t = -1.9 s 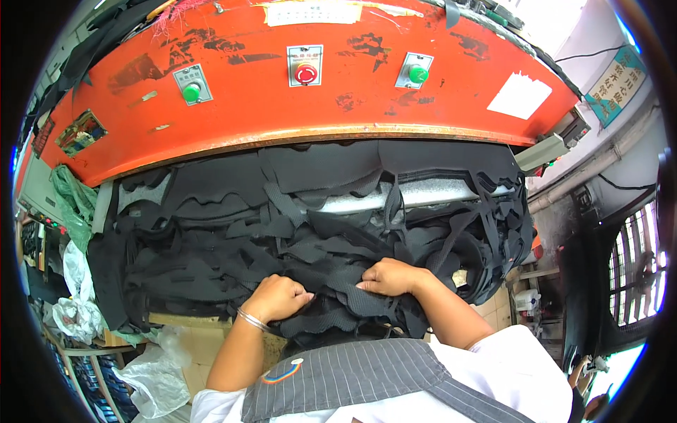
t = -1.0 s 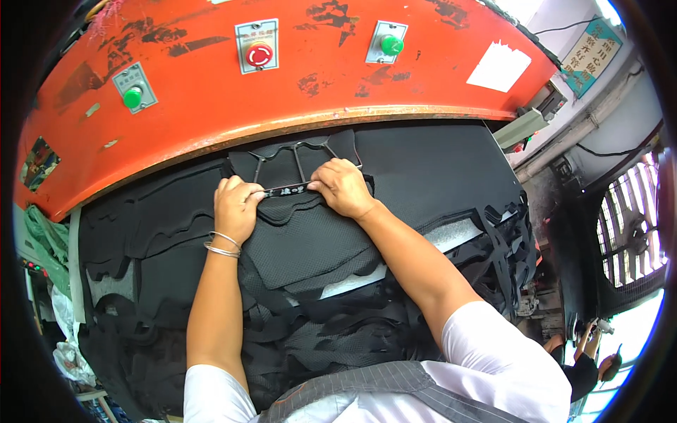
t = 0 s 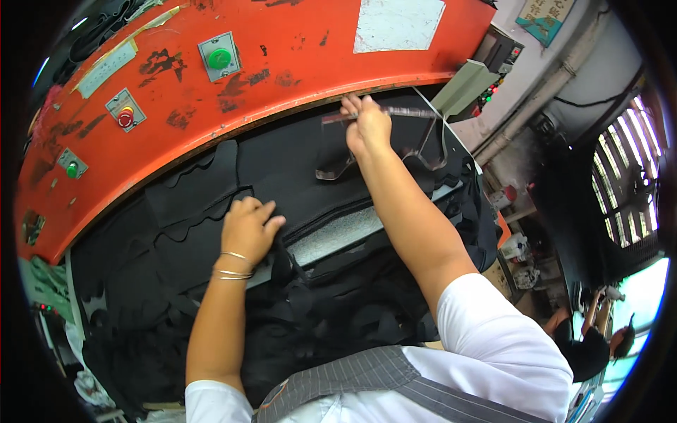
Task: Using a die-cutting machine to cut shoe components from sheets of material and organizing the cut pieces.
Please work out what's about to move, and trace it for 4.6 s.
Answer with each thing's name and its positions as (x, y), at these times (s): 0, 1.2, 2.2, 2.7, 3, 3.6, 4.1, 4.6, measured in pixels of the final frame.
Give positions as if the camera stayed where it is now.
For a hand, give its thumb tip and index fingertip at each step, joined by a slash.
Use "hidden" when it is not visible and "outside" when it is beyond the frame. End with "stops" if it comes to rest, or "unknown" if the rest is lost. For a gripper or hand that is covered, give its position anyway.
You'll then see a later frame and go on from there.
metal cutting die frame: (383, 141) (304, 163) (294, 157) hidden hidden hidden (308, 203) (323, 148)
layered black fabric sheet with trailing cut scraps: (286, 243) (286, 243) (286, 243) (286, 243) (286, 243) (263, 250) (276, 288) (276, 288)
left hand: (276, 219)/(270, 203) (270, 223)/(256, 219) (127, 209)/(108, 211) (55, 198)/(39, 221) (221, 243)/(220, 247) (279, 291)/(272, 300) (275, 257)/(270, 252) (300, 249)/(289, 233)
right hand: (368, 93)/(360, 93) (353, 173)/(347, 132) (339, 145)/(344, 108) (223, 97)/(233, 75) (319, 202)/(328, 187) (353, 248)/(371, 244) (346, 224)/(339, 201) (358, 174)/(361, 162)

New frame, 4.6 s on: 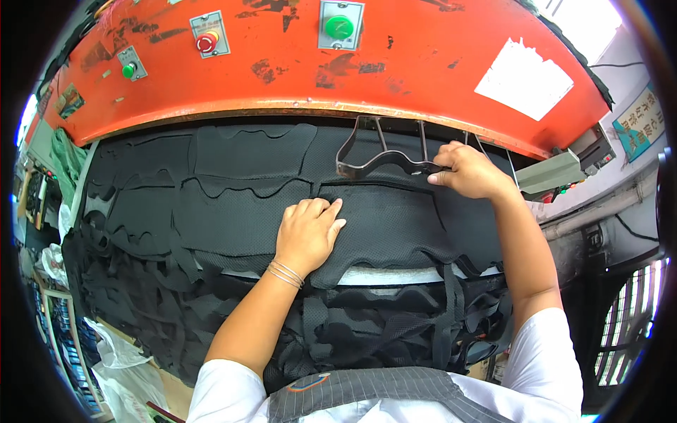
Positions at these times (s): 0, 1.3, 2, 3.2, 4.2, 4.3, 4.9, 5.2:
metal cutting die frame: (407, 148) (386, 151) hidden hidden (399, 119) (399, 120) (377, 115) (391, 109)
layered black fabric sheet with trailing cut scraps: (291, 259) (291, 259) (291, 259) (310, 167) (206, 176) stops
left hand: (341, 225)/(338, 205) (252, 126)/(241, 112) (159, 99)/(128, 85) (347, 222)/(329, 226) (355, 125)/(348, 119) (355, 123)/(349, 117) (354, 131)/(348, 124) (362, 119)/(358, 115)
right hand: (431, 184)/(437, 176) (440, 151)/(457, 135) (353, 88)/(373, 69) (402, 231)/(412, 231) (436, 137)/(438, 135) (437, 135)/(439, 134) (407, 126)/(408, 101) (412, 135)/(409, 119)

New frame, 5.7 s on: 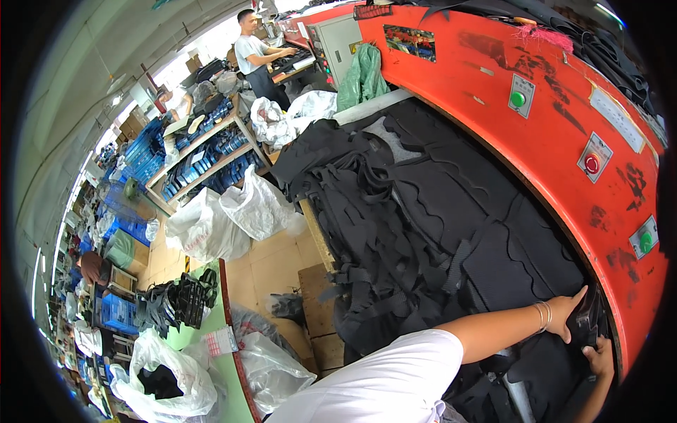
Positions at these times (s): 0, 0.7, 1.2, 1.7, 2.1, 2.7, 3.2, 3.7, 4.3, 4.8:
metal cutting die frame: (589, 317) hidden hidden (583, 406) stops
layered black fabric sheet with trailing cut scraps: (444, 243) (444, 243) (444, 243) (444, 243) (444, 243) (444, 243) (504, 331) stops
stack of black scalloped fabric pieces: hidden (599, 319) (590, 306) (594, 317) stops
left hand: (565, 341)/(584, 284) (576, 288)/(587, 245) (586, 322)/(592, 297) (584, 352)/(595, 336) (555, 398)/(560, 392) (554, 395)/(561, 385) (555, 390)/(561, 381) (555, 390)/(562, 382) (557, 398)/(560, 390) (559, 397)/(562, 391)

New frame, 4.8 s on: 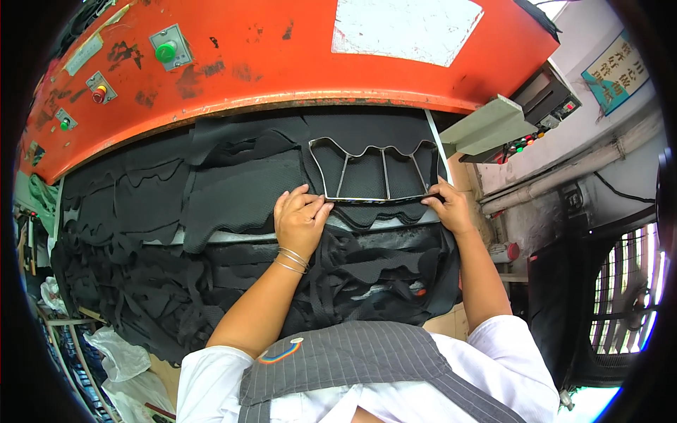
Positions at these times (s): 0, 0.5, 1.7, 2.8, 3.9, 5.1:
metal cutting die frame: (374, 172) (348, 135) hidden (366, 161) (396, 149) (367, 143)
left hand: (329, 206)/(323, 200) (200, 146)/(184, 126) (135, 152)/(136, 145) (304, 224)/(298, 220) (349, 232)/(343, 206) (322, 169)/(311, 163)
right hand: (424, 201)/(431, 194) (370, 150)/(380, 111) (234, 163)/(250, 144) (393, 196)/(398, 186) (428, 196)/(429, 180) (417, 169)/(424, 162)

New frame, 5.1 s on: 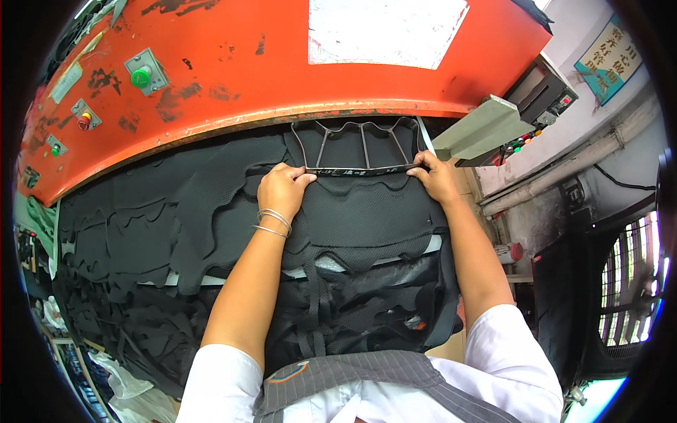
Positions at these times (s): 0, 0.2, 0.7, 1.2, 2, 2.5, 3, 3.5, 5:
metal cutting die frame: (358, 148) (350, 138) hidden hidden hidden (364, 146) (364, 161) (363, 143) (374, 304)
layered black fabric sheet with trailing cut scraps: (254, 264) (254, 264) (254, 264) (254, 264) (233, 223) (248, 266) stops
stack of black cut fabric pieces: hidden hidden hidden hidden hidden (398, 157) (398, 157) (398, 157) (358, 156)
stack of black cut fabric pieces: (365, 217) (365, 217) (365, 217) (365, 217) (365, 217) (365, 217) (365, 217) (365, 217) (386, 217)
left hand: (312, 176)/(302, 170) (310, 167)/(300, 160) (83, 156)/(72, 158) (71, 182)/(69, 174) (274, 278)/(254, 286) (288, 230)/(279, 236) (319, 187)/(319, 183) (332, 170)/(337, 158) (361, 167)/(340, 153)
right hand: (409, 172)/(417, 165) (407, 162)/(413, 149) (191, 131)/(196, 100) (131, 145)/(137, 129) (275, 261)/(277, 247) (374, 163)/(377, 159) (364, 191)/(369, 188) (371, 196)/(371, 179) (368, 233)/(375, 198)

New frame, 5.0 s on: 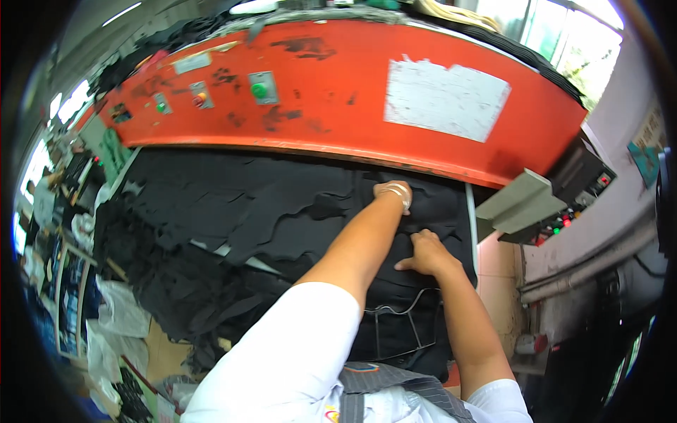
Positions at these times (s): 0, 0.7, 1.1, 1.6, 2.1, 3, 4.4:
stack of black cut fabric pieces: (407, 201) (407, 192) (337, 309) (205, 324) (255, 273) (292, 232) (274, 241)
stack of black cut fabric pieces: (418, 257) hidden hidden (386, 244) (504, 283) hidden hidden
stack of black scalloped fabric pieces: (307, 185) (307, 185) (307, 185) (307, 185) (307, 185) (310, 169) (320, 163)
left hand: (411, 215)/(398, 200) (397, 194)/(389, 169) (358, 277)/(363, 238) (229, 330)/(233, 308) (282, 268)/(291, 245) (312, 246)/(313, 211) (322, 254)/(318, 231)
right hand: (400, 268)/(416, 242) (413, 258)/(423, 213) (434, 245)/(419, 202) (415, 260)/(421, 225) (517, 279)/(536, 265) (303, 187)/(313, 157) (338, 157)/(340, 156)

